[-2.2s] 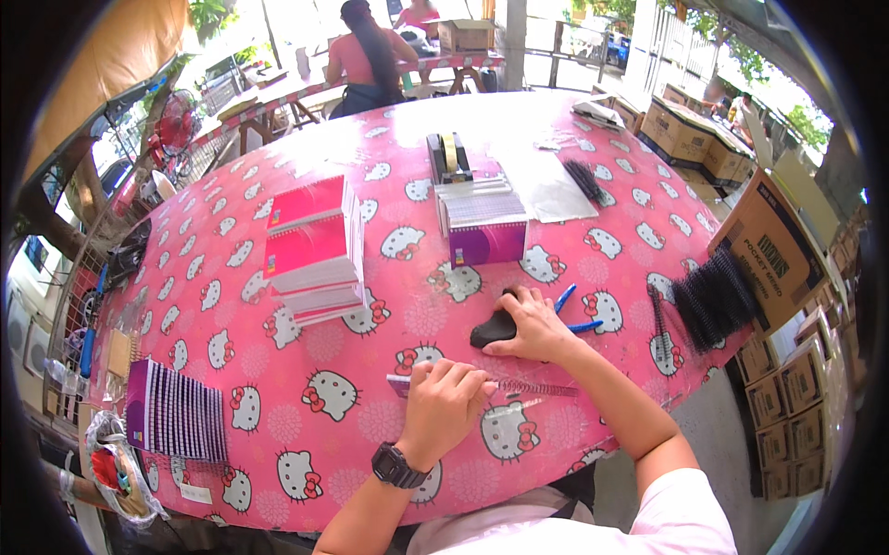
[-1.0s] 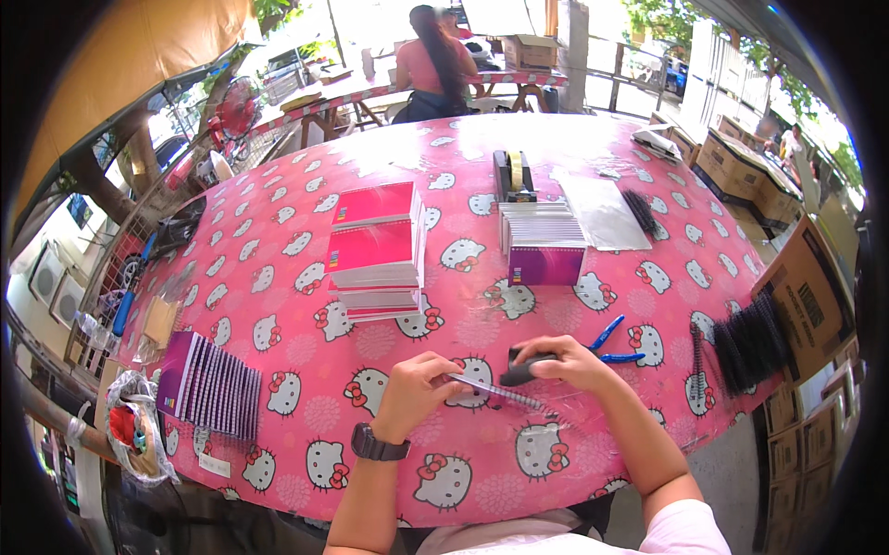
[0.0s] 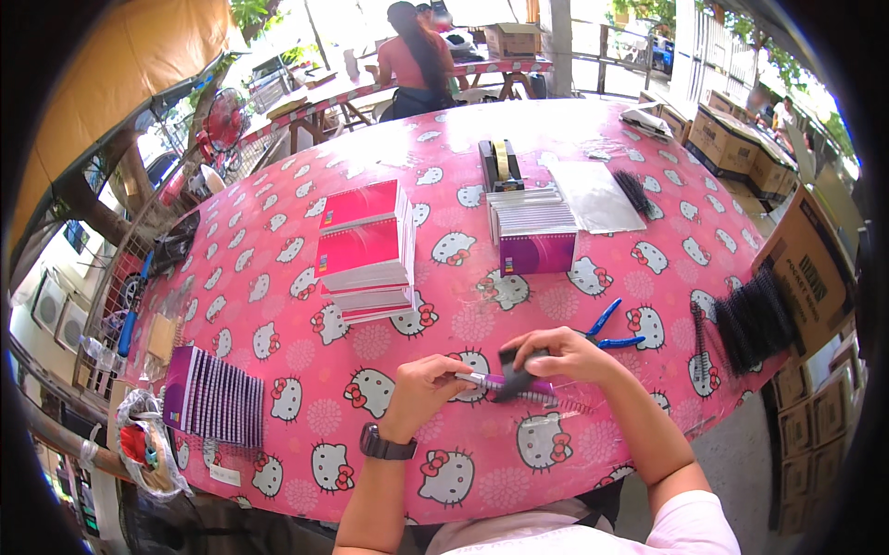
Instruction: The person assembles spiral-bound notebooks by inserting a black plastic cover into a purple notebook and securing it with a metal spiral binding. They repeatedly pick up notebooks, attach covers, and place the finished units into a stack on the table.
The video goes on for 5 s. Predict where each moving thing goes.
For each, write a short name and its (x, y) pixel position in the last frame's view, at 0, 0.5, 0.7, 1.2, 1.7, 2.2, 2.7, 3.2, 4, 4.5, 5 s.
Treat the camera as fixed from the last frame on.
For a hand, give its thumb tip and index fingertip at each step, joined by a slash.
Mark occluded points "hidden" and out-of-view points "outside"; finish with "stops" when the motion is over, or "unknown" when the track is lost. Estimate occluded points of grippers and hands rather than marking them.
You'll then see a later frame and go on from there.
black rubber pad: (518, 376) (510, 368) (511, 376) (542, 321) stops
purple notebook: (500, 388) (501, 391) (498, 388) (504, 385) (508, 396) (496, 404) (469, 415) (174, 385) (186, 368) (178, 385) (178, 385)
black spiral coil: (528, 395) (518, 394) (517, 390) (500, 377) (501, 380) (489, 384) (479, 386) hidden hidden hidden hidden
purple notebook: (536, 253) (536, 253) (536, 253) (536, 253) (536, 253) (536, 253) (536, 253) (536, 253) (528, 249) (520, 273) (501, 394)
left hand: (470, 386)/(467, 369) (468, 382)/(472, 357) (470, 381)/(472, 360) (487, 383)/(483, 366) (484, 385)/(482, 374) (479, 392)/(473, 384) (447, 387)/(441, 370) (168, 318)/(170, 321) (216, 408)/(168, 346) (296, 372)/(242, 317) (472, 397)/(468, 380)
right hand: (534, 352)/(525, 365) (533, 357)/(517, 364) (535, 359)/(515, 362) (501, 391)/(495, 368) (498, 391)/(499, 370) (482, 397)/(492, 380) (473, 413)/(465, 358) (532, 399)/(521, 377) (551, 246)/(543, 222) (550, 278)/(553, 264) (528, 384)/(525, 375)

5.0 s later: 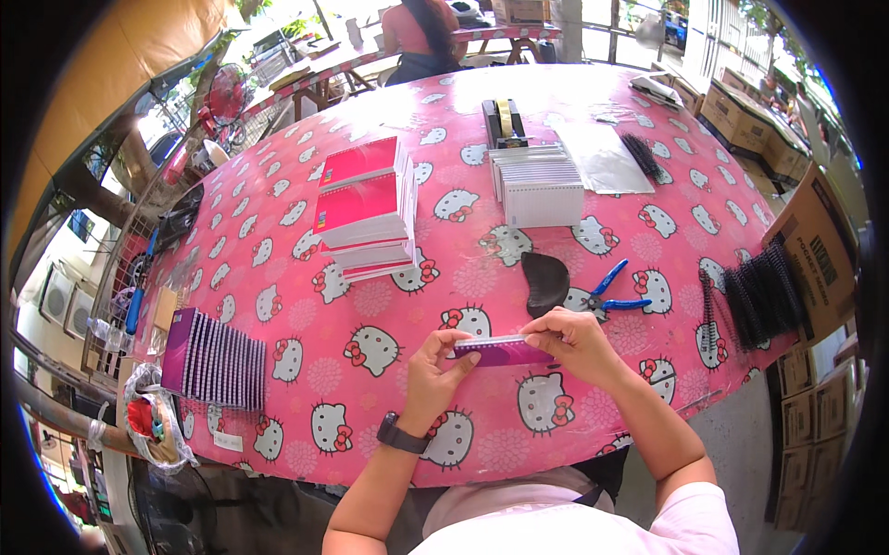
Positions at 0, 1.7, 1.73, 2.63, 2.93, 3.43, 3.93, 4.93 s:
purple notebook: (503, 352) (497, 370) (497, 370) (490, 363) (482, 362) (487, 351) (495, 347) (470, 336)
purple cover sheet: hidden hidden hidden (482, 313) (542, 211) (531, 208) stops
left hand: (472, 355)/(469, 337) (452, 363)/(444, 344) (453, 363)/(444, 344) (453, 361)/(444, 333) (449, 362)/(438, 344) (470, 360)/(453, 334) (492, 357)/(511, 334) (478, 338)/(488, 320)
right hand: (529, 342)/(527, 332) (550, 364)/(497, 347) (551, 364)/(497, 346) (533, 295)/(532, 305) (578, 197)/(581, 197) (520, 315)/(515, 298) (574, 282)/(566, 276) (624, 279)/(608, 241)

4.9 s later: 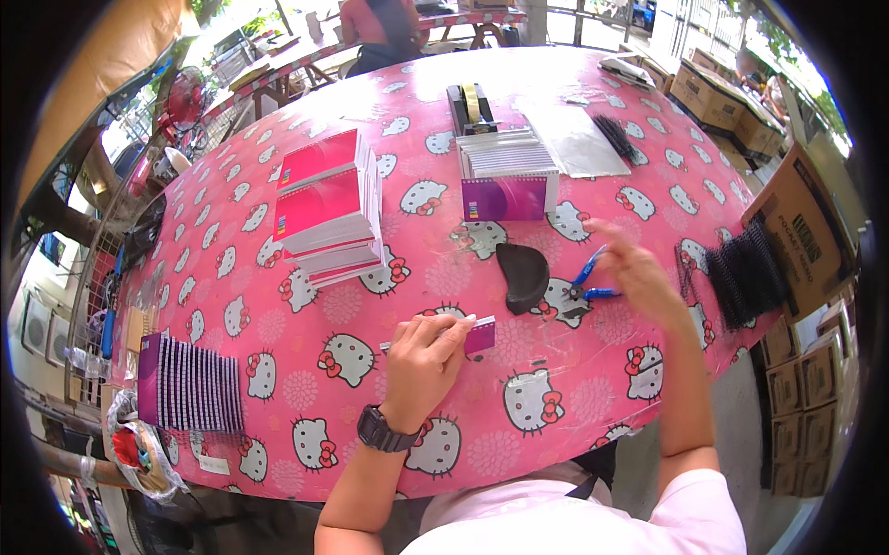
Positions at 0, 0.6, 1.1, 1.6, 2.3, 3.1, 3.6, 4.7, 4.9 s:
black rubber pad: (522, 275) (522, 275) (522, 275) (521, 286) (516, 329) (497, 328) (490, 331) (512, 253) (512, 253)
purple notebook: (451, 337) (452, 342) (434, 350) (436, 358) (454, 352) (445, 341) (449, 347) (486, 356) (486, 351)
black spiral coil: hidden (524, 315) (515, 331) (541, 342) (555, 352) (526, 352) (524, 353) (494, 340) (480, 335)
left hand: (460, 339)/(469, 320) (468, 342)/(472, 329) (492, 344)/(483, 326) (496, 360)/(481, 343) (472, 358)/(458, 346) (430, 340)/(420, 318) (439, 351)/(434, 333) (457, 353)/(455, 337) (459, 346)/(456, 335)
right hand: (610, 267)/(592, 228) (511, 331)/(500, 319) (508, 342)/(484, 308) (535, 323)/(507, 269) (535, 335)/(498, 327) (511, 339)/(491, 315) (509, 345)/(484, 326) (485, 366)/(477, 322) (490, 350)/(484, 324)

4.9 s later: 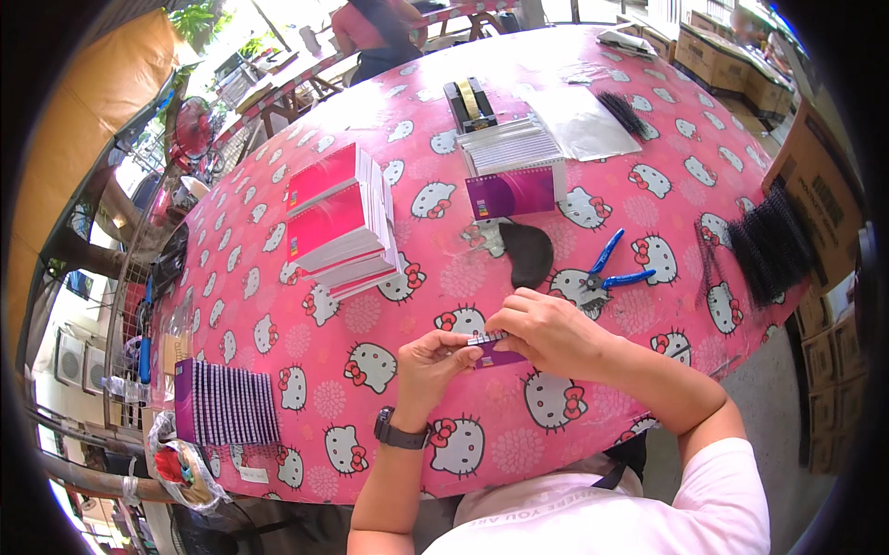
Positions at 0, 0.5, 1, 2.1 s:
black spiral coil: (493, 336) (515, 338) (515, 343) hidden
left hand: (474, 348)/(470, 337) (476, 348)/(475, 338) (478, 349)/(477, 338) (466, 347)/(440, 315)
right hand: (504, 350)/(495, 326) (497, 349)/(491, 330) (489, 355)/(497, 335) (467, 310)/(465, 308)

